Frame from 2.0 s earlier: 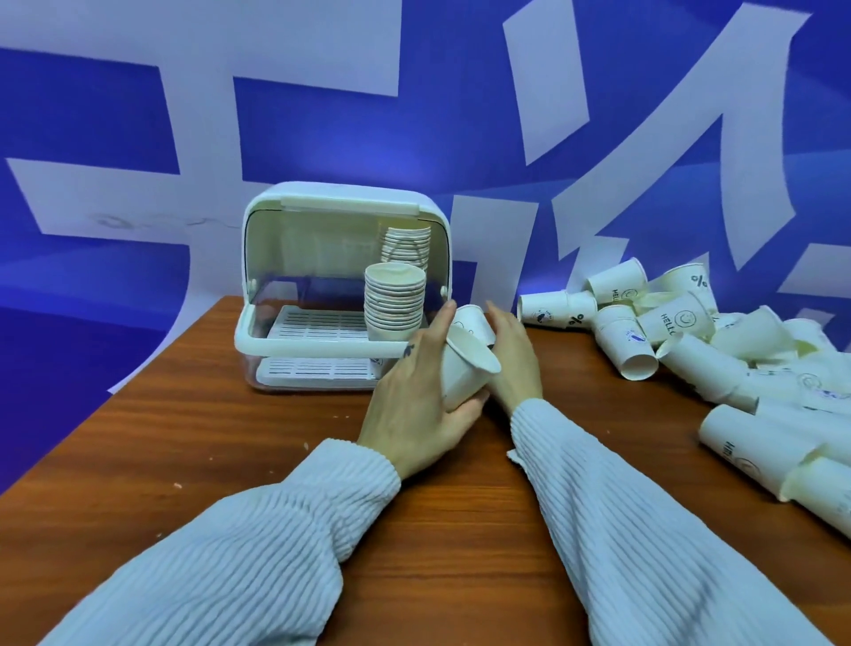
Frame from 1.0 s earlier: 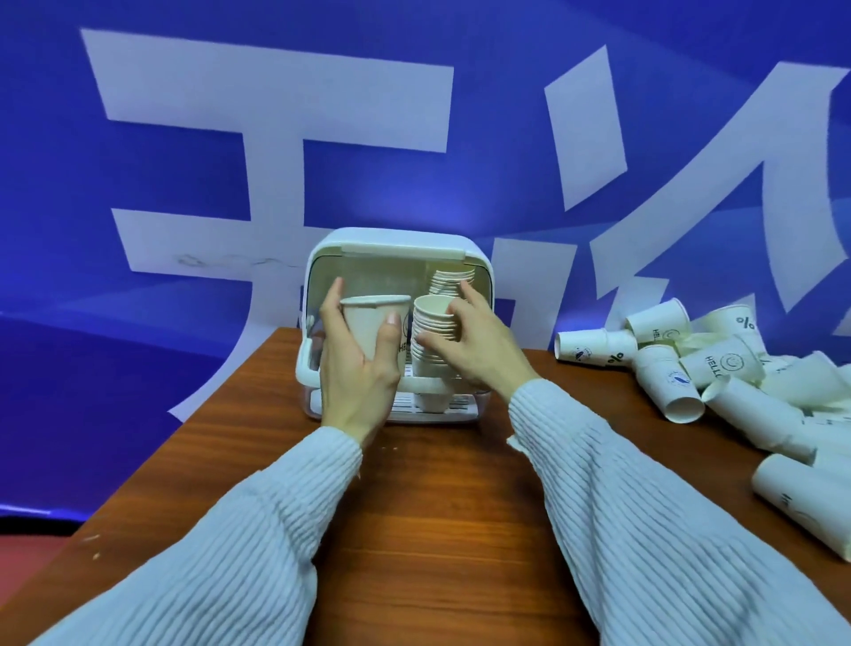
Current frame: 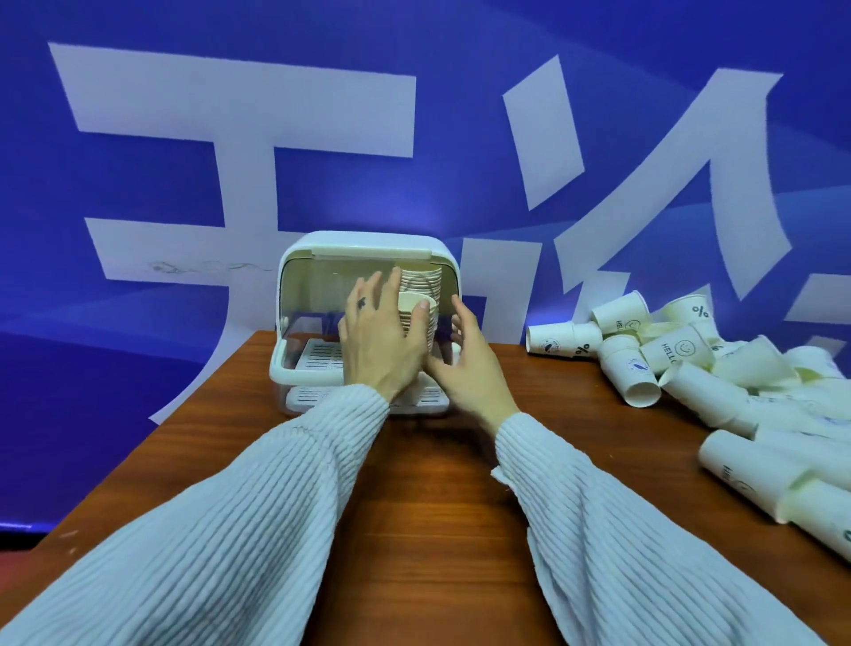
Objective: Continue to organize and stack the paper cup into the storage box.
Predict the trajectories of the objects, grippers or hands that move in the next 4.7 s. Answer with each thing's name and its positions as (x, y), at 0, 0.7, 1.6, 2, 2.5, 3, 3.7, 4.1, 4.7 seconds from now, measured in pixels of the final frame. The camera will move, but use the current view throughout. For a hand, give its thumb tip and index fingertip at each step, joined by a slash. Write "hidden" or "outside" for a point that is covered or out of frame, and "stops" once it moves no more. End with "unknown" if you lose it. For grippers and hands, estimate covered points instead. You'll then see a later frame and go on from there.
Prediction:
white paper cup with percent sign: (822, 513) (822, 513) (661, 400) (483, 267) (406, 298) (417, 308) hidden hidden hidden
white paper cup with dark print: (754, 473) (755, 466) (623, 398) (379, 282) (326, 272) (400, 255) (417, 299) hidden hidden
plain white paper cup: (802, 452) (802, 452) (802, 452) (802, 452) (802, 452) (802, 452) (802, 452) (802, 452) (784, 448)
left hand: (420, 299)/(397, 268) (724, 469)/(738, 428) (636, 440)/(629, 364) (404, 305)/(355, 248) (350, 277)/(300, 242) (416, 255)/(384, 222) (435, 297)/(411, 265) (612, 405)/(599, 371) (650, 451)/(632, 412)
right hand: (406, 350)/(451, 293) (743, 473)/(760, 414) (680, 458)/(732, 399) (475, 296)/(521, 244) (395, 305)/(393, 268) (389, 332)/(435, 258) (422, 371)/(463, 295) (573, 403)/(591, 358) (808, 451)/(847, 438)

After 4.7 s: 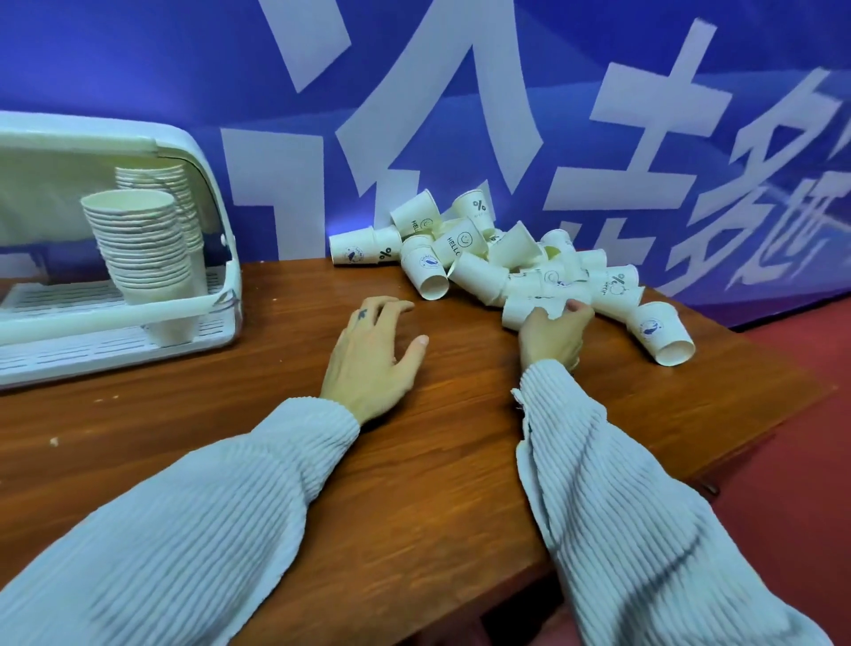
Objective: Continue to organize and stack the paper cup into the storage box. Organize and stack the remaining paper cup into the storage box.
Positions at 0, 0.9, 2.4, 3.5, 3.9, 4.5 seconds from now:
plain white paper cup: (533, 312) (394, 323) (34, 161) hidden hidden hidden
white paper cup: (479, 277) (465, 275) (112, 197) hidden hidden hidden
tall stack of paper cups: (144, 261) (144, 261) (144, 261) (75, 235) (93, 241) (88, 238)
left hand: (424, 335)/(411, 303) (407, 324)/(360, 264) (38, 152)/outside (112, 222)/outside (129, 231)/(43, 214) (217, 290)/(201, 255)
right hand: (539, 309)/(563, 294) (467, 304)/(488, 268) (167, 240)/(185, 185) (193, 282)/(213, 241) (191, 283)/(207, 243) (231, 302)/(227, 281)

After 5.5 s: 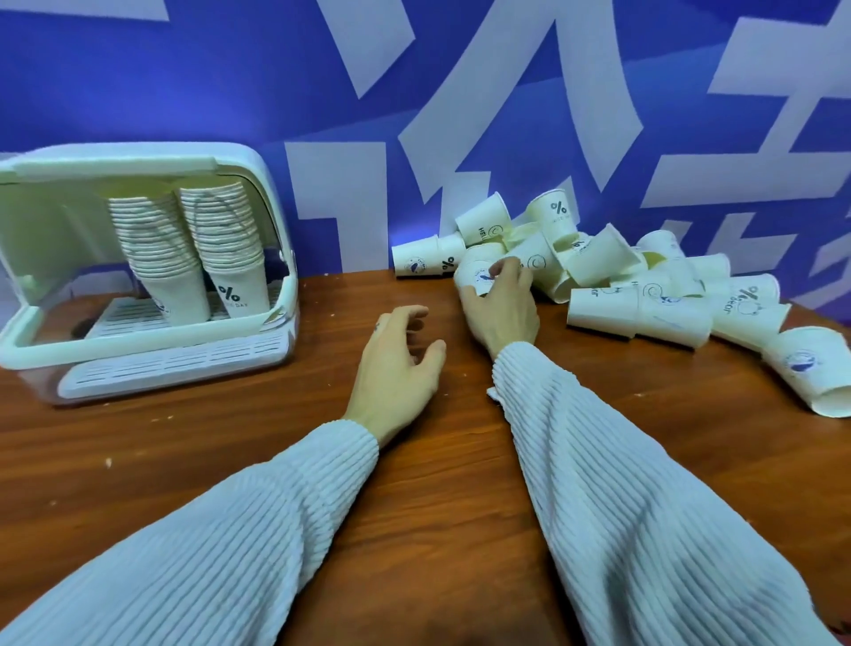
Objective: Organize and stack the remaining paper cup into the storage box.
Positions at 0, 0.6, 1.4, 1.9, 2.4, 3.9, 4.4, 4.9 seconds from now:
nested paper cups with blue logo: (479, 273) (397, 335) (384, 343) (380, 326) (389, 334) (204, 244) (228, 310) (228, 310)
white paper cup with blue logo: hidden (346, 287) (346, 287) (346, 287) (346, 287) (346, 287) (346, 287) (315, 318)
white HELLO smiley paper cup: (535, 260) (535, 260) (472, 327) (435, 325) stops
left hand: (441, 339)/(428, 305) (394, 307)/(375, 300) (390, 307)/(336, 291) (410, 327)/(353, 290) (409, 350)/(368, 273) (224, 238)/(165, 192) (262, 313)/(234, 274) (320, 361)/(268, 269)
right hand: (469, 286)/(491, 276) (402, 314)/(399, 308) (465, 344)/(490, 295) (453, 314)/(492, 277) (400, 327)/(390, 349) (342, 310)/(340, 282) (344, 307)/(351, 258) (338, 292)/(336, 303)

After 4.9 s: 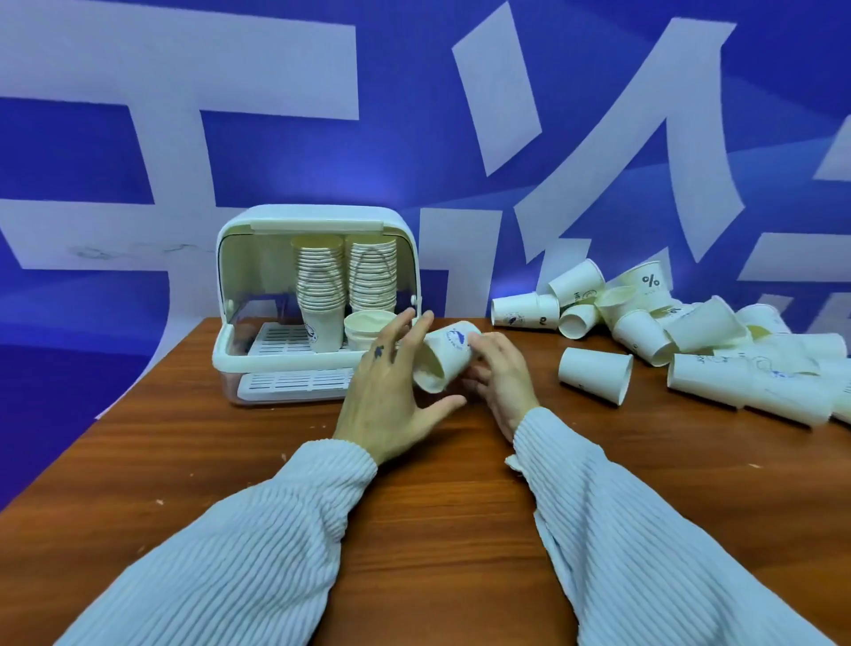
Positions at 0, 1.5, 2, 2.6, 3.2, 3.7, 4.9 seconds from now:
white paper cup with blue logo: (445, 356) (347, 299) (289, 279) (372, 304) (363, 323) hidden hidden
white HELLO smiley paper cup: (596, 374) (469, 309) (345, 317) hidden hidden hidden hidden
white paper cup with dark lettering: (709, 380) (709, 380) (709, 380) (709, 380) (709, 380) (709, 380) (734, 403)
left hand: (457, 394)/(426, 312) (373, 298)/(313, 279) (296, 261)/(249, 253) (381, 302)/(382, 266) (497, 351)/(486, 310) (779, 446)/(747, 399) (753, 433)/(720, 372)
right hand: (470, 336)/(465, 345) (471, 320)/(510, 295) (358, 328)/(358, 284) (359, 336)/(407, 269) (462, 384)/(488, 309) (814, 415)/(826, 378) outside

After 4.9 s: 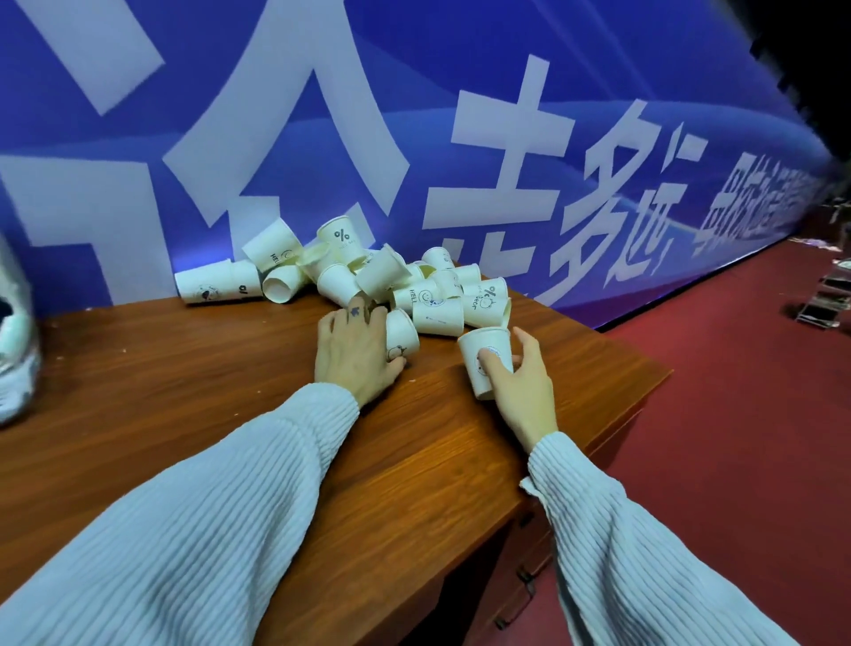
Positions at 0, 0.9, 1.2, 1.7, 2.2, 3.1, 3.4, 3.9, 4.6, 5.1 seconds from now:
white paper cup with dark lettering: (398, 334) outside outside outside outside outside outside outside outside hidden
white paper cup with blue logo: (487, 361) outside outside hidden hidden hidden hidden hidden hidden hidden
white paper cup with blue logo: (203, 284) (203, 284) (203, 284) (203, 284) (203, 284) (203, 284) (203, 284) (202, 283) (162, 352) outside
white paper cup with percent sign: (246, 278) (246, 278) (246, 278) (246, 278) (246, 278) (246, 278) (246, 278) (241, 273) (213, 334) (21, 250)
left hand: (406, 356)/(380, 311) outside outside outside outside outside (164, 347)/(156, 312) (183, 359)/(172, 321) (161, 373)/(140, 321) outside
right hand: (487, 346)/(515, 324) outside outside outside outside (9, 321)/(19, 271) (186, 321)/(193, 298) (237, 289)/(236, 279) (228, 328)/(223, 322) (68, 251)/(58, 237)

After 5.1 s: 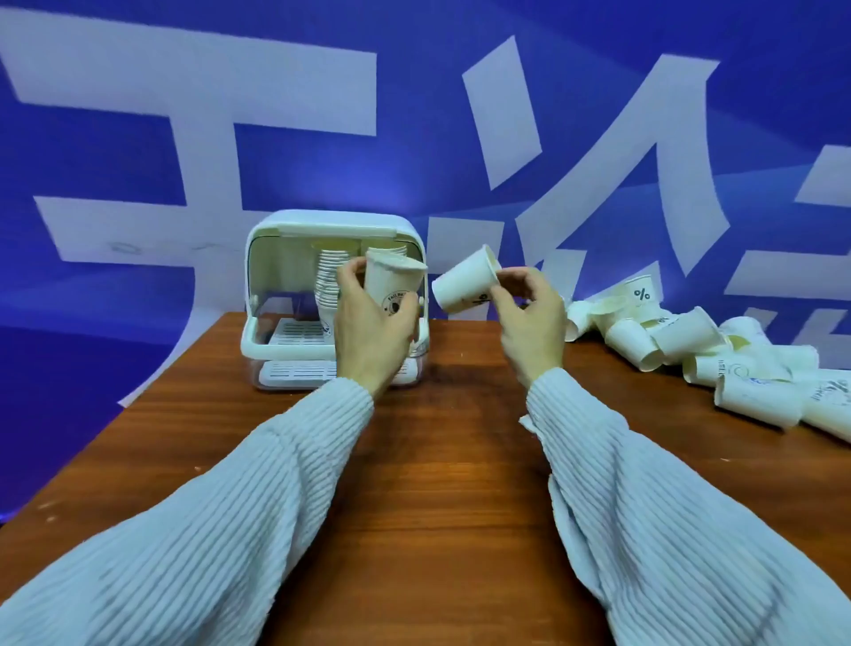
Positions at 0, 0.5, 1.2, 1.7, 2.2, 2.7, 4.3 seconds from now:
white paper cup with blue logo: (391, 281) (293, 289) (364, 308) stops
white paper cup with percent sign: (467, 281) (359, 308) hidden hidden hidden hidden hidden
white HELLO smiley paper cup: (541, 285) (541, 285) (541, 285) (541, 285) (547, 295) (501, 340) (530, 371)
white paper cup with small print: (634, 344) (634, 344) (634, 344) (634, 344) (634, 344) (634, 344) (611, 362)
left hand: (413, 293)/(370, 260) (323, 297)/(264, 265) (368, 298)/(352, 290) (501, 366)/(497, 332) (507, 379)/(504, 341) (485, 382)/(470, 330) (511, 389)/(487, 352)
right hand: (496, 286)/(495, 276) (369, 302)/(355, 299) (416, 334)/(425, 312) (503, 331)/(507, 309) (534, 317)/(539, 300) (533, 316)/(522, 318) (602, 350)/(639, 351)

